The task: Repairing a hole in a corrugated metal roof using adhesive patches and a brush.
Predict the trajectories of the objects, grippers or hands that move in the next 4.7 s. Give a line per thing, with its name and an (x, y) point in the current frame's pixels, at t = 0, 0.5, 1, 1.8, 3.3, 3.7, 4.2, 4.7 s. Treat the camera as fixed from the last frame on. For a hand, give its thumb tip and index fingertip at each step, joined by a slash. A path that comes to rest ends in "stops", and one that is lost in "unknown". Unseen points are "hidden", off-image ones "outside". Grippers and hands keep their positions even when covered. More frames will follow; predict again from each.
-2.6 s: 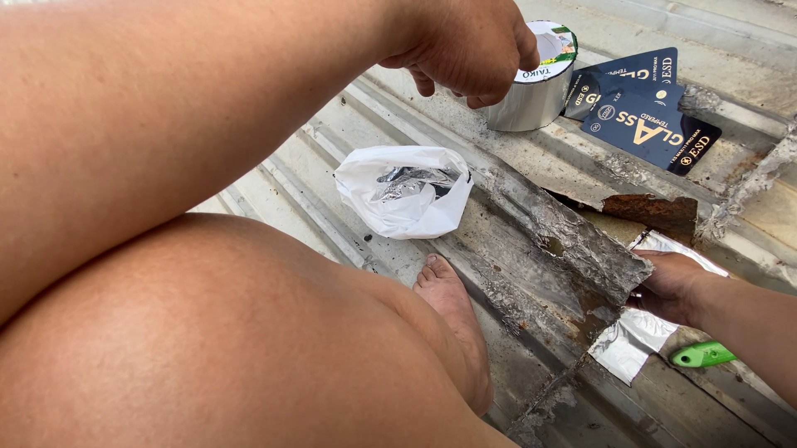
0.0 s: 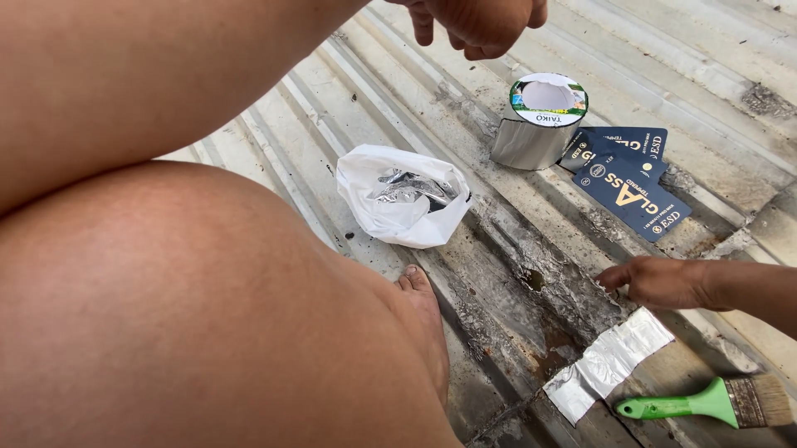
right hand: (632, 303)/(590, 282) (552, 286)/(591, 268) (568, 285)/(590, 261) (557, 291)/(590, 263) (559, 294)/(536, 253) (557, 300)/(527, 257) stops

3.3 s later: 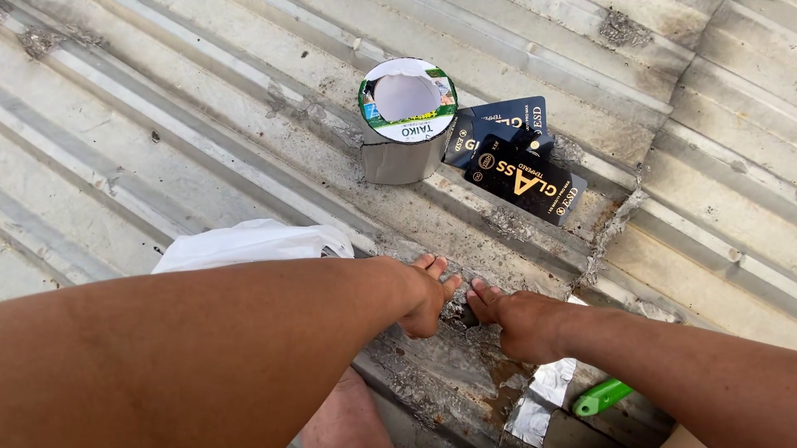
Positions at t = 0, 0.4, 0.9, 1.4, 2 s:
left hand: (414, 327)/(455, 279) (422, 315)/(457, 276) (420, 311)/(456, 277) (417, 310)/(455, 279) (425, 311)/(454, 280)

